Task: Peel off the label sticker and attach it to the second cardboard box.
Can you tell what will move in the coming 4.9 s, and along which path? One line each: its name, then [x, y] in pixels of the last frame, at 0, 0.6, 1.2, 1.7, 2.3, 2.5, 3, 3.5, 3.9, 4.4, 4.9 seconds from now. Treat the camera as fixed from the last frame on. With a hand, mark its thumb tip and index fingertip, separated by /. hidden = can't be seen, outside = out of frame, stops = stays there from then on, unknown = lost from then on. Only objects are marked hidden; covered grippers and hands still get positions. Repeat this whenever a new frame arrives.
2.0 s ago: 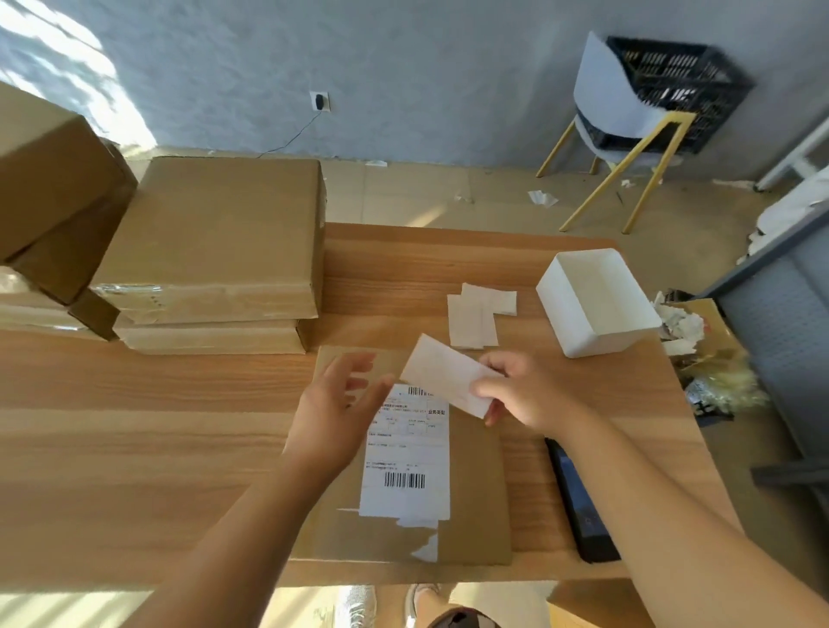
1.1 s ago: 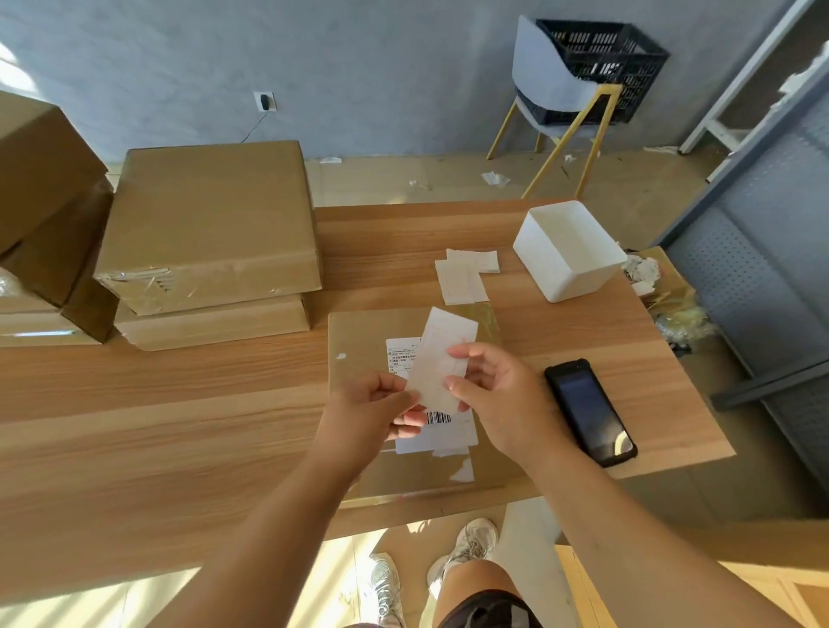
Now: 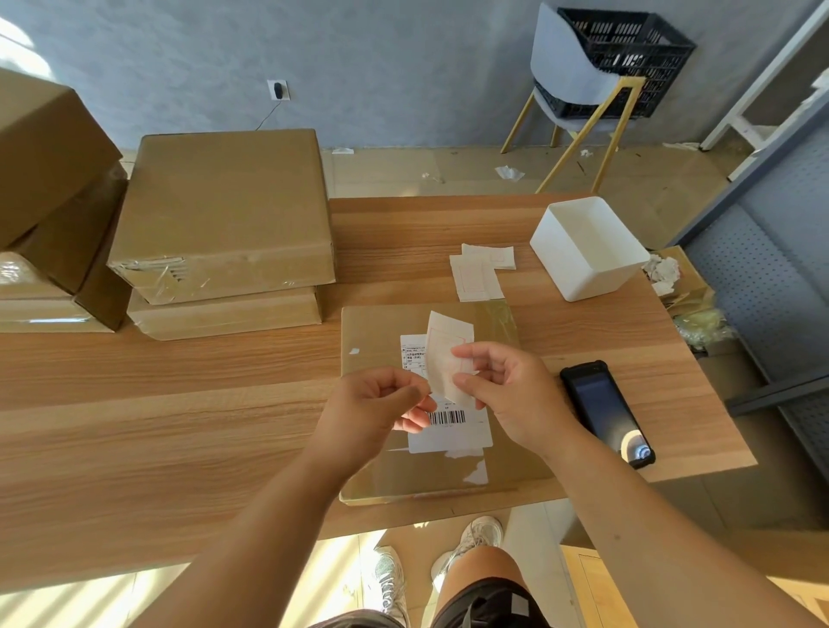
white label sticker: [449, 359] [448, 360] [432, 381] [520, 371] [658, 324] [666, 316] [693, 303] [665, 324] [627, 371] [545, 414] [464, 404]
sticker backing paper: hidden hidden hidden [484, 375] [513, 298] [562, 229] hidden hidden hidden hidden hidden
left hand: [420, 389]/[429, 397] [426, 390]/[436, 397] [442, 393]/[453, 400] [444, 384]/[459, 390] [507, 306]/[500, 305] [564, 243]/[567, 244] [588, 256]/[595, 252] [607, 296]/[605, 289] [584, 333]/[577, 318] [512, 376]/[523, 357] [417, 385]/[438, 364]
right hand: [451, 377]/[450, 351] [453, 377]/[450, 356] [454, 400]/[450, 393] [546, 360]/[541, 364] [671, 309]/[667, 315] [685, 296]/[683, 303] [709, 293]/[708, 300] [688, 313]/[692, 314] [623, 348]/[614, 309] [543, 392]/[540, 344] [483, 403]/[487, 395]

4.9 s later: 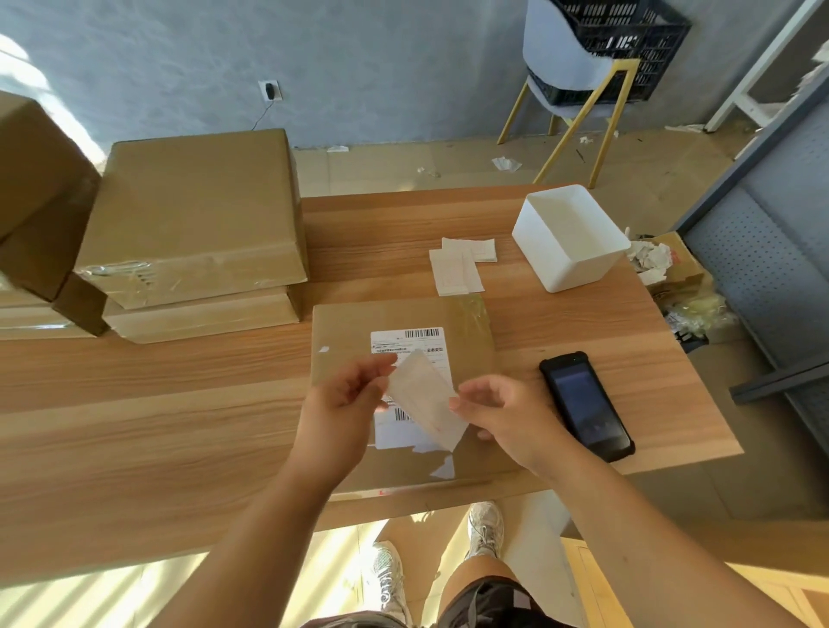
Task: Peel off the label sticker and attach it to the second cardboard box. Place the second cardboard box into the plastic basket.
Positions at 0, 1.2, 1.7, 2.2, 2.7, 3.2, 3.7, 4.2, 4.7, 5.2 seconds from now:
cardboard box with torn label remnants: [408, 395] [408, 395] [408, 395] [408, 395] [408, 395] [408, 395] [408, 395] [409, 394] [367, 422] outside
white label sticker: [426, 399] [356, 459] [355, 451] [352, 338] [355, 318] [354, 322] [357, 322] outside stops
left hand: [378, 380]/[396, 359] [321, 466]/[308, 458] [314, 460]/[306, 437] [313, 340]/[299, 324] [320, 320]/[313, 307] [318, 323]/[320, 306] [322, 325]/[324, 301] [315, 368]/[309, 360] [257, 460]/[251, 446] outside
right hand: [446, 397]/[453, 389] [384, 460]/[392, 449] [384, 451]/[392, 444] [377, 333]/[384, 326] [381, 311]/[386, 306] [388, 316]/[380, 306] [389, 321]/[385, 300] [476, 352]/[498, 333] [424, 348]/[428, 348] [19, 479]/[40, 466]

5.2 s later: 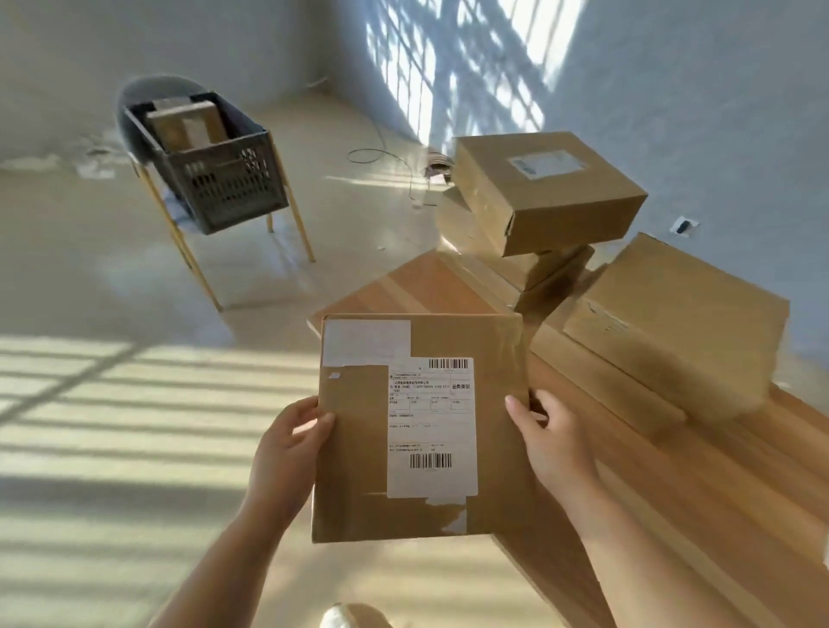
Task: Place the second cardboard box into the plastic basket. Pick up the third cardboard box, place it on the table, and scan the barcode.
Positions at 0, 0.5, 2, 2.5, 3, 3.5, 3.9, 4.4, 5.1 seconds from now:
cardboard box with torn label remnants: [424, 425] [238, 347] [154, 84] [193, 106] [208, 157] [211, 170] [215, 167] stops
left hand: [327, 415]/[329, 399] [123, 345]/[126, 333] [63, 24]/[68, 40] [119, 48]/[128, 65] [150, 110]/[149, 115] [163, 119]/[155, 123] [156, 107]/[154, 113] [154, 104]/[152, 110] [211, 146]/[228, 148]
right hand: [509, 393]/[504, 390] [286, 292]/[293, 296] [155, 35]/[161, 31] [196, 40]/[199, 54] [211, 98]/[217, 106] [210, 111]/[214, 108] [203, 93]/[212, 95] [196, 100]/[208, 106] [216, 159]/[243, 168]

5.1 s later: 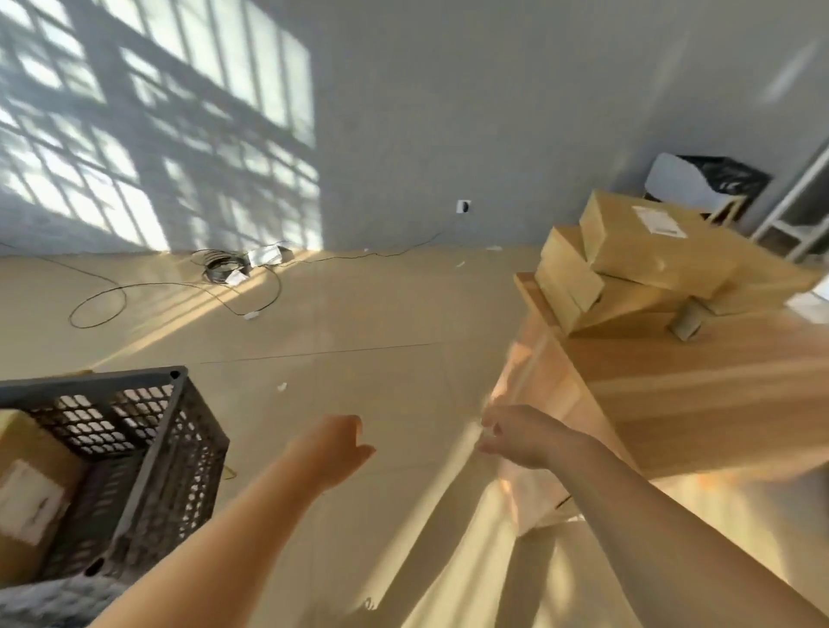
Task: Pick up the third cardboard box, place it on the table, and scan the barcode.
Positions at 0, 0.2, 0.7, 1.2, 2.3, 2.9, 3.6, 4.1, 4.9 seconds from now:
cardboard box with corner shipping label: hidden [761, 267] [761, 267] [761, 267] [766, 257] outside outside outside outside
left hand: [374, 443]/[360, 425] [518, 468]/[499, 450] [729, 455]/[701, 440] [794, 373]/[771, 363] [745, 304]/[712, 296] outside outside outside/[822, 368] outside
right hand: [475, 442]/[479, 420] [630, 488]/[629, 465] outside outside [791, 300]/[785, 294] outside outside outside outside

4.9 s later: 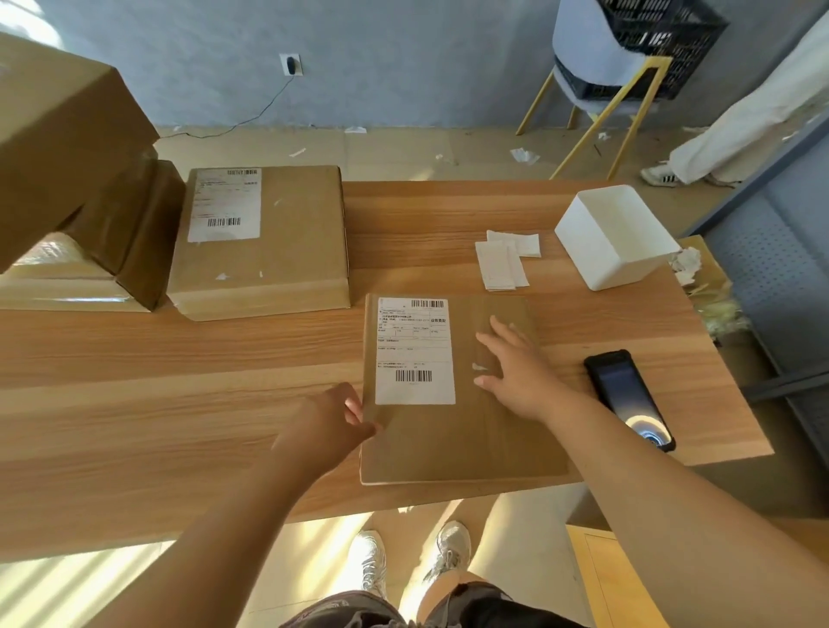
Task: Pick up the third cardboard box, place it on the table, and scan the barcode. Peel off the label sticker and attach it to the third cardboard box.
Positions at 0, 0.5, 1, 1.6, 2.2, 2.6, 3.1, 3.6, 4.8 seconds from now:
black handheld barcode scanner: [630, 400] [622, 392] [615, 403] [572, 353] [541, 410] [559, 406] [610, 418] [601, 419] [610, 419]
left hand: [377, 427]/[360, 415] [475, 407]/[464, 378] [492, 404]/[466, 392] [407, 423]/[378, 379] [397, 426]/[366, 379] [396, 421]/[372, 378] [434, 419]/[430, 386] [446, 393]/[436, 376] [437, 310]/[424, 316]
right hand: [475, 374]/[477, 327] [609, 399]/[632, 377] [588, 412]/[645, 380] [549, 388]/[582, 329] [556, 451]/[552, 391] [542, 451]/[562, 385] [577, 427]/[623, 414] [573, 415]/[620, 398] [504, 278]/[512, 277]

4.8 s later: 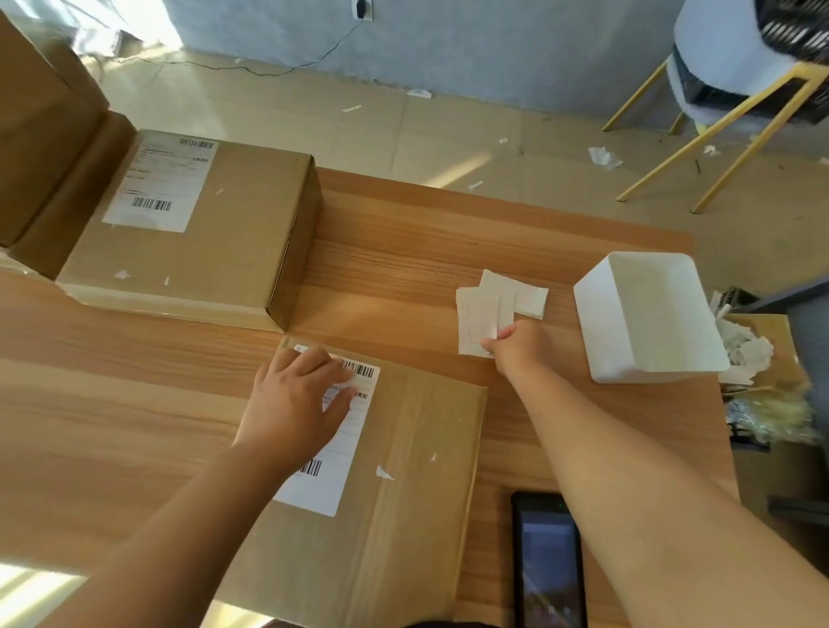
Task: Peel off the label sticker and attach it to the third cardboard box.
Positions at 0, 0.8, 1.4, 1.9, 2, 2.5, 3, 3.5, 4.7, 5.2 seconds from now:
white label sticker: [477, 321] [374, 423] [292, 457] [303, 466] [305, 465] [301, 470] [259, 493] [374, 489] [767, 459] [736, 491]
sticker backing paper: hidden hidden hidden hidden hidden hidden hidden [330, 479] [682, 312] [693, 355]
left hand: [350, 387]/[344, 382] [313, 398]/[315, 369] [255, 469]/[255, 469] [248, 491]/[254, 509] [245, 495]/[252, 513] [252, 490]/[256, 511] [271, 488]/[276, 505] [291, 474]/[299, 488] [658, 327]/[668, 326] [666, 394]/[671, 381]
right hand: [485, 338]/[498, 337] [401, 405]/[395, 394] [279, 482]/[301, 474] [314, 472]/[309, 452] [317, 471]/[315, 447] [316, 469]/[315, 447] [268, 506]/[266, 493] [418, 479]/[399, 487] [790, 462]/[780, 469] [773, 481]/[783, 486]

